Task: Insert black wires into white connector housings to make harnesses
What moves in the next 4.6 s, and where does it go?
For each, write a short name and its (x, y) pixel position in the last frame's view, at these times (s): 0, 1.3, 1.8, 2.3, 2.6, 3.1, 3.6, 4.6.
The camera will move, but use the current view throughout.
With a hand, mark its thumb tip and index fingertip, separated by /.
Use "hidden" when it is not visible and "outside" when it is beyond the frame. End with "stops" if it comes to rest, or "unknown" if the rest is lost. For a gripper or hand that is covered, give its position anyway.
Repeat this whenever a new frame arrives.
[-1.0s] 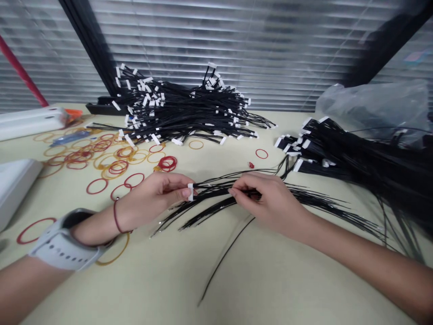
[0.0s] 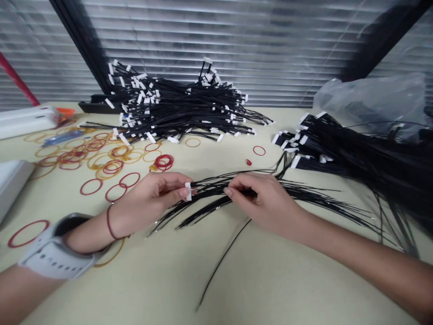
white connector housing with black wires: (188, 191) (189, 193) (189, 194) (191, 198) (194, 200) (196, 202) (199, 210) (201, 206)
small bunch of black wires: (224, 189) (226, 189) (226, 190) (225, 193) (220, 199) (218, 201) (215, 205) (213, 204)
left hand: (191, 192)/(196, 193) (193, 193)/(196, 196) (194, 194)/(194, 199) (195, 198)/(197, 202) (199, 200)/(203, 203) (200, 201)/(204, 206) (203, 207)/(208, 210) (204, 206)/(208, 206)
right hand: (231, 191)/(233, 198) (232, 191)/(236, 198) (231, 191)/(236, 198) (230, 194)/(234, 201) (226, 201)/(228, 201) (222, 201)/(226, 207) (220, 204)/(221, 211) (218, 208)/(220, 214)

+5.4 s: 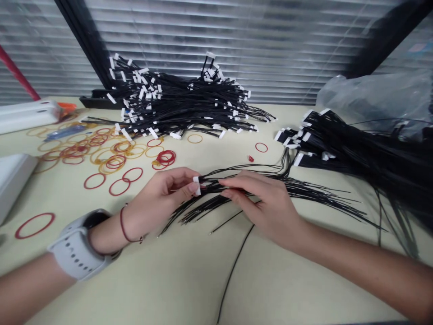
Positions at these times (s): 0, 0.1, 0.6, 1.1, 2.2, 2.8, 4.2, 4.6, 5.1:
white connector housing with black wires: (197, 186) (197, 186) (198, 188) (202, 198) (196, 186) (199, 190) (202, 196) (204, 198) (205, 199)
small bunch of black wires: (221, 188) (220, 188) (220, 191) (218, 198) (226, 192) (223, 195) (218, 196) (213, 201) (211, 202)
left hand: (203, 185)/(204, 186) (203, 186)/(204, 186) (202, 188)/(205, 188) (206, 197)/(208, 198) (202, 186)/(204, 186) (204, 191)/(208, 190) (206, 195)/(209, 197) (208, 198)/(212, 196) (209, 197)/(214, 198)
right hand: (230, 191)/(221, 187) (230, 192)/(222, 191) (229, 193)/(223, 196) (225, 199)/(221, 203) (244, 202)/(237, 209) (236, 195)/(230, 199) (231, 205)/(218, 198) (230, 208)/(216, 209) (225, 206)/(213, 208)

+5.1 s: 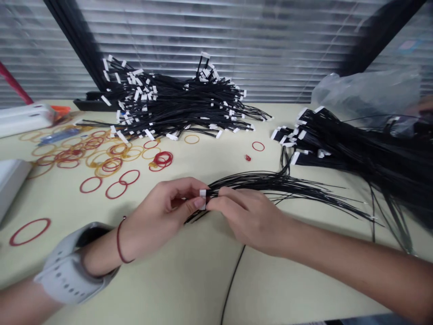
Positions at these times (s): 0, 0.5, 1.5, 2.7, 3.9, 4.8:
white connector housing with black wires: (202, 200) (190, 182) (189, 181) (192, 184) stops
small bunch of black wires: hidden (221, 206) (225, 183) (227, 182) (228, 183) (226, 190)
left hand: (206, 197)/(211, 198) (196, 181)/(197, 179) (196, 180)/(195, 179) (197, 184)/(199, 184) stops
right hand: (223, 206)/(210, 209) (231, 201)/(228, 207) (232, 181)/(231, 188) (234, 185)/(235, 193) (235, 185)/(237, 194) (232, 191)/(234, 199)

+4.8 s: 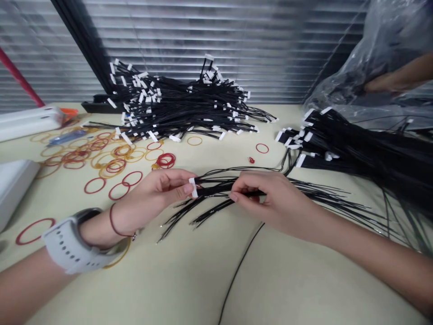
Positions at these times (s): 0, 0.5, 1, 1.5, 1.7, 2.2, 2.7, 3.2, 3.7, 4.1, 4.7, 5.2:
white connector housing with black wires: (193, 188) (194, 191) (196, 193) (196, 193) (196, 193) (196, 194) (197, 195) (199, 199) (200, 202) (203, 204) (204, 204) (206, 206)
small bunch of black wires: (229, 193) (227, 188) (224, 191) (224, 194) (224, 192) (224, 194) (223, 196) (222, 198) (221, 201) (218, 202) stops
left hand: (198, 187)/(200, 188) (199, 190)/(202, 193) (200, 194)/(203, 196) (199, 195)/(202, 197) (200, 195)/(204, 195) (199, 196)/(202, 198) (200, 197)/(201, 203) (202, 201)/(204, 205) (203, 203)/(208, 205) (206, 204)/(214, 205) (207, 205)/(215, 205) (208, 207)/(213, 210)
right hand: (235, 195)/(237, 203) (235, 190)/(236, 198) (231, 195)/(232, 202) (230, 197)/(233, 206) (230, 197)/(233, 205) (231, 197)/(232, 203) (229, 200)/(230, 205) (228, 201)/(228, 207) (226, 203)/(227, 209) (224, 201)/(223, 208) (224, 205)/(223, 202) (221, 206)/(223, 203)

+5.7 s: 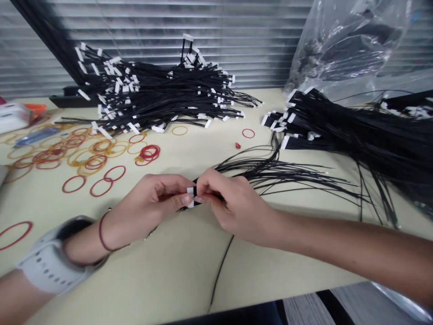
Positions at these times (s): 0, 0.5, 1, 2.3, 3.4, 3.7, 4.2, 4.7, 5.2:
white connector housing with black wires: (190, 197) (184, 185) (188, 193) (167, 170) (168, 170) (169, 175) (170, 178) (179, 182) (179, 182)
small bunch of black wires: (198, 196) (207, 175) (199, 188) hidden hidden hidden hidden hidden hidden
small bunch of black wires: hidden hidden hidden hidden (208, 192) (210, 192) (209, 180) stops
left hand: (193, 198)/(198, 200) (187, 186)/(192, 186) (191, 195)/(198, 197) (170, 174)/(175, 164) (175, 169)/(175, 174) (177, 174)/(181, 169) (178, 175)/(178, 179) (186, 183)/(190, 181) (186, 183)/(188, 178)
right hand: (208, 198)/(204, 200) (214, 177)/(209, 176) (207, 189)/(205, 189) (227, 221)/(203, 203) (209, 191)/(213, 191) (215, 189)/(220, 194) (216, 179)/(216, 189) (212, 181)/(212, 190) (213, 178)/(215, 187)

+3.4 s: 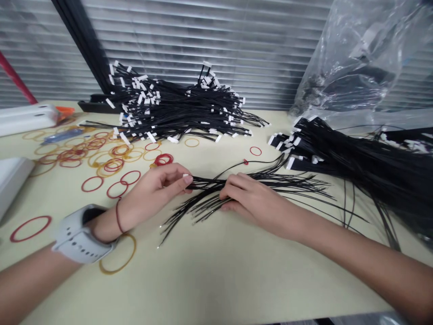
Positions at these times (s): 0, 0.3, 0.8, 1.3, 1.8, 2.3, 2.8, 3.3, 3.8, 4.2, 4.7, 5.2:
white connector housing with black wires: (186, 179) (186, 183) (189, 187) (196, 191) (195, 191) (197, 193) (196, 194) (197, 196) (198, 197) (199, 197) (199, 200) (200, 201)
small bunch of black wires: (220, 203) (222, 203) (223, 192) (219, 193) (220, 192) (220, 193) (220, 197) (220, 197) (219, 200) stops
left hand: (193, 179)/(191, 184) (194, 184)/(197, 179) (196, 185)/(196, 189) (202, 193)/(206, 191) (202, 193)/(203, 188) (200, 195)/(207, 186) (200, 194)/(206, 188) (203, 198)/(207, 191) (205, 199)/(211, 194) (202, 199)/(210, 195) (203, 203)/(212, 195) (206, 202)/(212, 198)
right hand: (222, 203)/(224, 203) (227, 201)/(231, 207) (230, 192)/(229, 201) (225, 193)/(224, 202) (227, 190)/(228, 199) (226, 193)/(228, 202) (225, 197)/(228, 205) (226, 196)/(228, 204) (224, 201)/(226, 208) stops

